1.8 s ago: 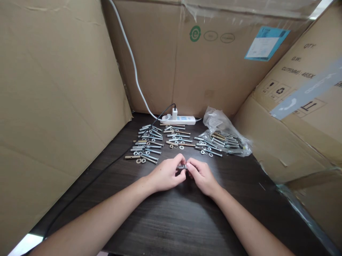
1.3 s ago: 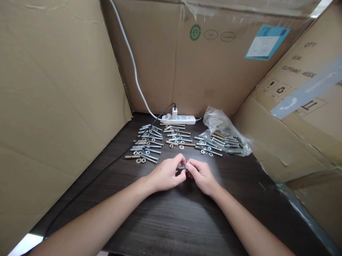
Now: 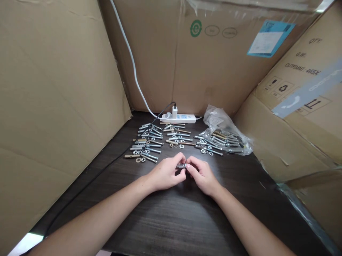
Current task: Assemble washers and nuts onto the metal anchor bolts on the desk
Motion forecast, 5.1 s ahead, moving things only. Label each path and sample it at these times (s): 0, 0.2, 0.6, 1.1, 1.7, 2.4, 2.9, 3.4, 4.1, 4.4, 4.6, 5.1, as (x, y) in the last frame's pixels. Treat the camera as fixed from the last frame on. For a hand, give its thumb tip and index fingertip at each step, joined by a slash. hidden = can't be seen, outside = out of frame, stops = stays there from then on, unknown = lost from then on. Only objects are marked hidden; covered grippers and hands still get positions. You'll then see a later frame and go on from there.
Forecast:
metal anchor bolt with nut and washers: (181, 166) (181, 166) (180, 167) (181, 167) (180, 166) (180, 166) (184, 164) (182, 158) (241, 145) (235, 142) (228, 139) hidden
left hand: (185, 172)/(186, 168) (185, 172)/(185, 168) (185, 172)/(186, 168) (185, 172)/(185, 168) (185, 171)/(185, 167) (185, 171)/(185, 168) (185, 169)/(186, 165) (183, 166)/(186, 164) (183, 171)/(187, 169) (182, 171)/(187, 170) (182, 171)/(187, 170) (182, 174)/(184, 176)
right hand: (186, 165)/(187, 172) (186, 166)/(189, 173) (186, 165)/(188, 172) (185, 165)/(188, 173) (185, 165)/(188, 173) (185, 165)/(189, 173) (190, 160)/(192, 169) (186, 165)/(184, 160) (233, 145)/(234, 144) (230, 144)/(229, 143) (223, 141)/(223, 140) (217, 142)/(216, 142)

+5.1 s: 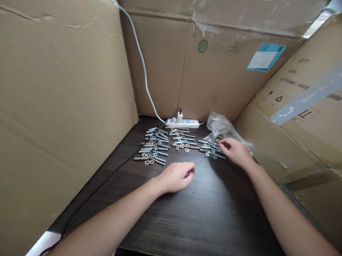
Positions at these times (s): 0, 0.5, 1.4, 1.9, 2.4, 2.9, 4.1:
metal sleeve anchor bolt: (218, 155) (218, 155) (219, 154) (195, 159) (196, 163) (195, 167) (191, 162)
left hand: (191, 175)/(193, 177) (190, 174)/(191, 176) (189, 171)/(191, 172) (191, 164)/(191, 152) (192, 175)/(198, 156) (193, 180)/(199, 155) (190, 173)/(193, 155)
right hand: (221, 146)/(220, 146) (220, 157)/(216, 155) (216, 155)/(214, 153) (200, 167)/(198, 166) (198, 168)/(197, 168) (197, 171)/(196, 170) (216, 157)/(214, 155)

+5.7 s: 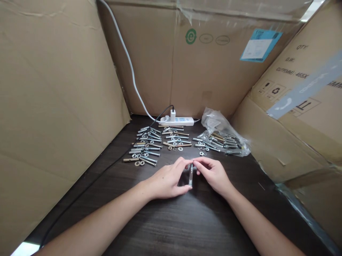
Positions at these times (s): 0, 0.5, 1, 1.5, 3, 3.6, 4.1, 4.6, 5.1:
small split lock washer: (205, 154) (205, 154) (205, 154) (205, 154) (192, 161) (193, 162) (192, 165) (191, 166) (187, 164)
left hand: (190, 189)/(195, 165) (188, 187)/(194, 161) (185, 180)/(192, 158) (189, 186)/(190, 160) (188, 186)/(195, 159) (189, 187)/(195, 160) (188, 185)/(195, 161) (185, 184)/(194, 162) (183, 181)/(192, 162)
right hand: (194, 163)/(190, 164) (195, 169)/(190, 163) (203, 164)/(191, 159) (209, 155)/(206, 152) (194, 160)/(188, 163) (193, 160)/(187, 163) (196, 165)/(190, 161) (196, 164)/(187, 162) (202, 157)/(200, 152)

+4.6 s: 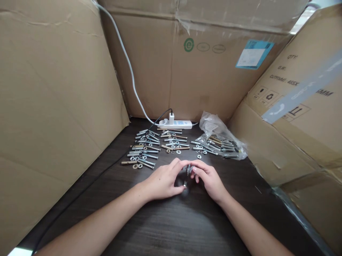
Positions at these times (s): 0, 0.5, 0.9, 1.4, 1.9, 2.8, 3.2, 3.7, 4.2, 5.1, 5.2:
silver hex nut: (199, 156) (199, 156) (199, 158) (191, 163) (190, 164) (191, 167) (190, 169) stops
left hand: (182, 187)/(192, 165) (181, 184)/(189, 165) (180, 184)/(187, 163) (182, 188)/(192, 167) (182, 189)/(192, 173) (182, 189)/(192, 166) (182, 191)/(192, 171) (183, 192)/(192, 172) (184, 194)/(193, 171) stops
right hand: (193, 167)/(185, 165) (200, 160)/(198, 155) (199, 160)/(198, 159) (193, 163)/(187, 163) (192, 165)/(186, 164) (191, 166)/(190, 167) (191, 169)/(188, 169) (190, 171)/(189, 171) stops

